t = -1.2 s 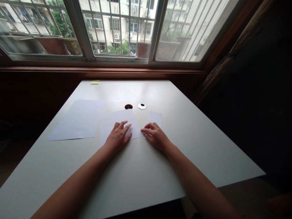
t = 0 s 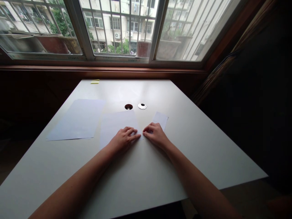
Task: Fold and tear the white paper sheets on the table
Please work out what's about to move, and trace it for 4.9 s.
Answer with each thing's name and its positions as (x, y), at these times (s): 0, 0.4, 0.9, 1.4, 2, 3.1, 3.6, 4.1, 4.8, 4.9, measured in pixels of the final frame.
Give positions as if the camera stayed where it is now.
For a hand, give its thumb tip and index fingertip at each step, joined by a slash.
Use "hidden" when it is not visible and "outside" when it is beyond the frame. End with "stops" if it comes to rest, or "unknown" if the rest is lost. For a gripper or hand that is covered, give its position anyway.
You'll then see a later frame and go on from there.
left hand: (132, 138)/(141, 136) (132, 139)/(142, 136) (132, 139)/(141, 137) (132, 139)/(141, 137) (132, 139)/(142, 136) (132, 140)/(141, 137) (132, 139)/(140, 136) (132, 139)/(140, 137) (137, 143)/(139, 130) (137, 143)/(139, 130)
right hand: (144, 133)/(143, 133) (143, 133)/(144, 133) (143, 133)/(144, 134) (143, 133)/(143, 134) (143, 133)/(144, 133) (147, 130)/(147, 131) (146, 140)/(143, 140) (146, 138)/(143, 137) (144, 134)/(141, 132) (144, 134)/(140, 133)

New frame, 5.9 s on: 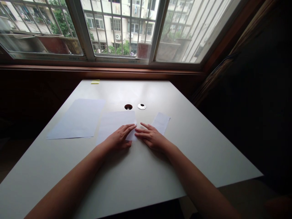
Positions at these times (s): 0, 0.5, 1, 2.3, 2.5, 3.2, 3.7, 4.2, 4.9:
left hand: (129, 141)/(138, 127) (130, 135)/(136, 134) (132, 136)/(139, 133) (134, 137)/(138, 136) stops
right hand: (143, 138)/(135, 135) (143, 136)/(139, 131) (142, 137)/(137, 135) (141, 138)/(138, 137) (142, 138)/(139, 137) (141, 138)/(138, 136) (142, 137)/(140, 137) (141, 136)/(139, 133) (141, 136)/(139, 135)

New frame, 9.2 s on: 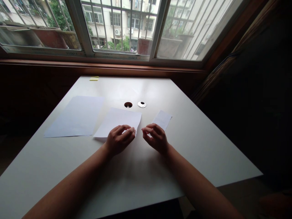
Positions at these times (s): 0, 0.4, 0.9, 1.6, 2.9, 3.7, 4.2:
right hand: (145, 132)/(142, 131) (141, 136)/(139, 135) stops

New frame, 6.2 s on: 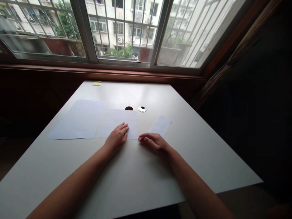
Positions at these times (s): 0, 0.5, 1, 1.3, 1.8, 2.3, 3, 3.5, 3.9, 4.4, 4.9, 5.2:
square white paper sheet: (119, 123) (119, 123) (119, 123) (119, 123) (119, 123) (121, 130) (125, 135) stops
narrow white paper strip: (159, 128) (159, 128) (159, 128) (159, 128) (160, 130) (190, 130) (196, 127) (197, 127) stops
stack of white paper sheets: (78, 119) (78, 119) (78, 119) (78, 119) (78, 119) (78, 119) (78, 119) (78, 119) (77, 117) (76, 113) stops
left hand: (125, 133)/(130, 128) (126, 133)/(131, 128) (127, 134)/(132, 129) (127, 134)/(132, 129) (127, 135)/(132, 129) (131, 143)/(135, 134) (107, 150)/(111, 140) (97, 143)/(101, 135) (80, 140)/(80, 132) (81, 132)/(83, 125) (79, 132)/(79, 126) (79, 131)/(79, 125)
right hand: (148, 138)/(141, 138) (167, 131)/(157, 135) (189, 192)/(169, 184) outside (150, 156)/(150, 141) (193, 150)/(189, 140) (197, 141)/(196, 135) (199, 139)/(198, 132) (181, 149)/(177, 141) (147, 148)/(143, 137) (151, 144)/(146, 137) (152, 143)/(146, 136)

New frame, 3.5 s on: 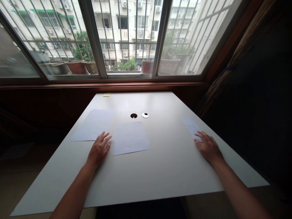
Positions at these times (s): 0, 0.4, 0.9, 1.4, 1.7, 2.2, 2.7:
left hand: (109, 142)/(112, 136) (96, 141)/(96, 135) (97, 134)/(98, 129) (95, 134)/(95, 130) stops
right hand: (196, 140)/(195, 135) (179, 148)/(174, 142) (149, 147)/(145, 138) (152, 144)/(148, 138) stops

